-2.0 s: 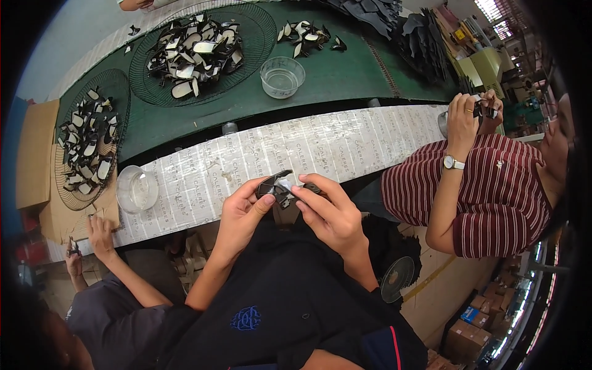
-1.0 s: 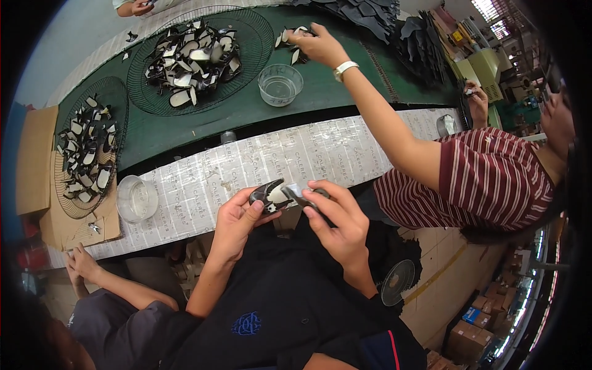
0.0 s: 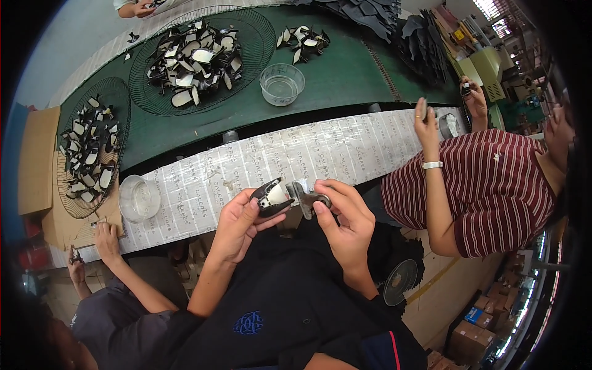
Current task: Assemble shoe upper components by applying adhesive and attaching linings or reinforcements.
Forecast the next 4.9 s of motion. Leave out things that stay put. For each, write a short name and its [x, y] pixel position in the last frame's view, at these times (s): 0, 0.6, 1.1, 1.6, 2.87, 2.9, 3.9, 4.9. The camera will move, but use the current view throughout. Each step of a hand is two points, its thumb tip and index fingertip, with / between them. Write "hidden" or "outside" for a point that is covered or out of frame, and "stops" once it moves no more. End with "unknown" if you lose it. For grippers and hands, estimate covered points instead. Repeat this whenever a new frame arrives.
metal clip with white pad: [307, 198] [286, 200] [293, 196] [304, 196] [306, 149] [310, 149] [327, 220] [301, 156]
black and white shoe heel: [273, 197] [267, 190] [271, 192] [273, 192] [249, 222] [253, 219] [266, 211] [253, 151]
left hand: [256, 199]/[271, 193] [256, 193]/[265, 194] [255, 193]/[269, 194] [257, 193]/[272, 191] [242, 222]/[254, 213] [245, 221]/[259, 208] [249, 213]/[263, 192] [237, 153]/[248, 151]
right hand: [317, 205]/[321, 187] [294, 212]/[296, 193] [302, 206]/[304, 190] [313, 207]/[318, 190] [323, 149]/[316, 143] [327, 151]/[320, 144] [345, 226]/[347, 206] [315, 155]/[309, 150]

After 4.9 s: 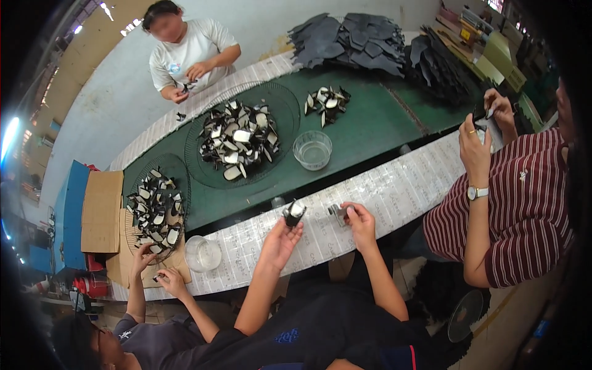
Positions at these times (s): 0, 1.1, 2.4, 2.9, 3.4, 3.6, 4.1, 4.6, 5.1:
metal clip with white pad: [338, 213] [335, 212] [345, 203] [343, 207] [327, 233] [330, 237] [332, 234] [349, 221] [315, 254]
black and white shoe heel: hidden [322, 105] [301, 231] [302, 234] [306, 234] [313, 241] [317, 242] [307, 236] [304, 243]
left hand: [280, 217]/[291, 214] [327, 112]/[319, 101] [292, 235]/[299, 227] [294, 238]/[300, 229] [295, 242]/[302, 230] [304, 247]/[308, 236] [304, 247]/[314, 237] [295, 242]/[303, 232] [298, 248]/[305, 236]
right hand: [350, 209]/[344, 206] [344, 210]/[339, 205] [356, 204]/[353, 197] [354, 207]/[351, 200] [332, 226]/[326, 221] [330, 233]/[326, 229] [334, 230]/[331, 226] [358, 225]/[356, 211] [323, 264]/[319, 253]

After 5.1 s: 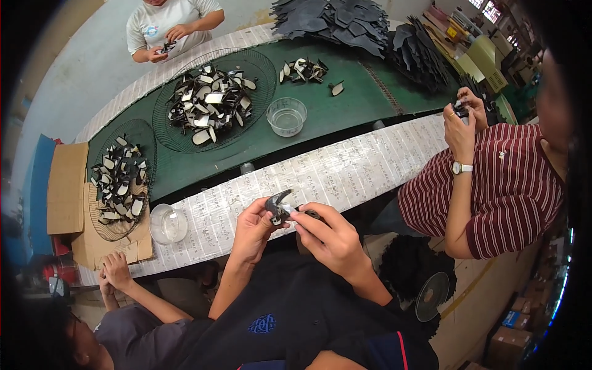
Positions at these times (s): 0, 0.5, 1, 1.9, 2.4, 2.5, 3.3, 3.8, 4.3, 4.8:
metal clip with white pad: [294, 214] [290, 214] [308, 204] [315, 198] [327, 205] [324, 207] [314, 203] [316, 198] [333, 200] [329, 203]
black and white shoe heel: [278, 206] [281, 204] [288, 205] [290, 204] [290, 208] [291, 207] [287, 204] [287, 205] [290, 210] [293, 215]
left hand: [272, 211]/[279, 199] [273, 210]/[279, 198] [281, 212]/[285, 199] [279, 210]/[284, 200] [275, 210]/[287, 201] [275, 209]/[286, 202] [276, 207]/[281, 210] [274, 206]/[279, 211] [271, 207]/[280, 214] [279, 214]/[283, 219]
right hand: [302, 226]/[299, 212] [301, 229]/[299, 213] [316, 215]/[317, 200] [323, 207]/[324, 193] [336, 211]/[340, 195] [332, 214]/[336, 197] [319, 213]/[322, 199] [321, 211]/[324, 197] [340, 208]/[346, 194] [336, 216]/[341, 202]

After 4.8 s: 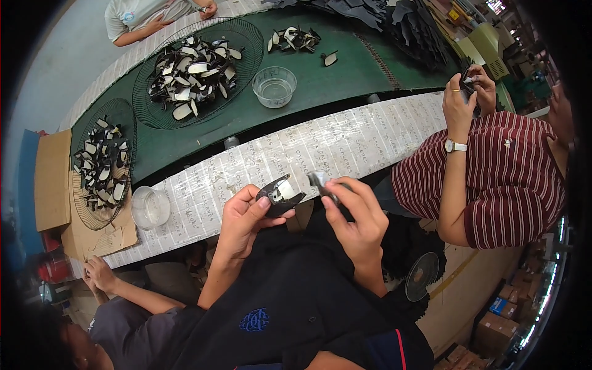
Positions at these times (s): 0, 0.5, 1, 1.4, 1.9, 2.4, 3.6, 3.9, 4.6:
metal clip with white pad: [321, 183] [348, 186] [303, 222] [292, 216] [348, 200] [306, 154] stops
black and white shoe heel: [280, 196] [242, 226] [276, 208] [280, 202] [264, 224] [290, 192] hidden hidden hidden
left hand: [264, 195]/[269, 200] [239, 219]/[256, 210] [263, 210]/[273, 197] [270, 208]/[276, 195] [258, 214]/[272, 208] [272, 193]/[281, 186] [216, 186]/[225, 182] [220, 199]/[228, 196] [220, 202]/[229, 200]
right hand: [328, 198]/[334, 183] [358, 196]/[365, 180] [313, 243]/[324, 226] [302, 240]/[305, 225] [366, 209]/[367, 191] [318, 153]/[315, 147] stops

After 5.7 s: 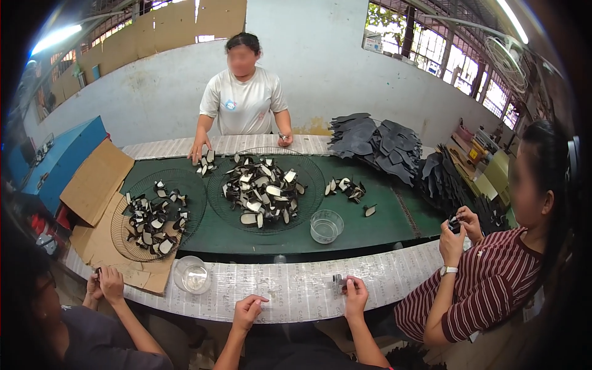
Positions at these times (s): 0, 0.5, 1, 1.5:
left hand: [260, 302]/[267, 302] [259, 301]/[265, 301] [289, 322]/[292, 323] [118, 286]/[119, 286]

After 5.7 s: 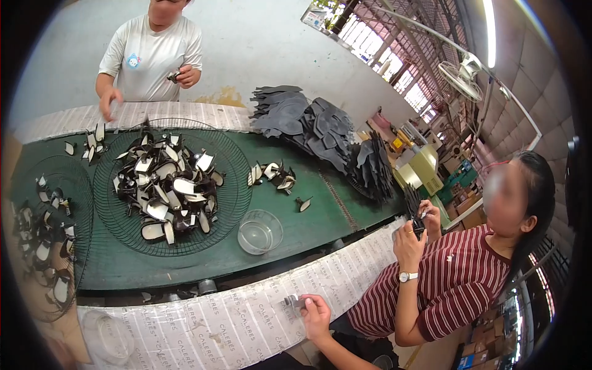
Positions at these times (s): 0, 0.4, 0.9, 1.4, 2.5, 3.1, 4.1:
metal clip with white pad: [294, 303] [292, 302] [288, 298] [287, 301] [287, 299] [306, 281] [260, 231]
black and white shoe heel: hidden hidden hidden hidden [268, 203] [304, 315] [306, 323]
right hand: [308, 301]/[304, 298] [305, 300]/[300, 296] [303, 297]/[297, 291] [299, 298]/[293, 293] [299, 298]/[295, 292] [317, 287]/[315, 279] [269, 234]/[267, 228]

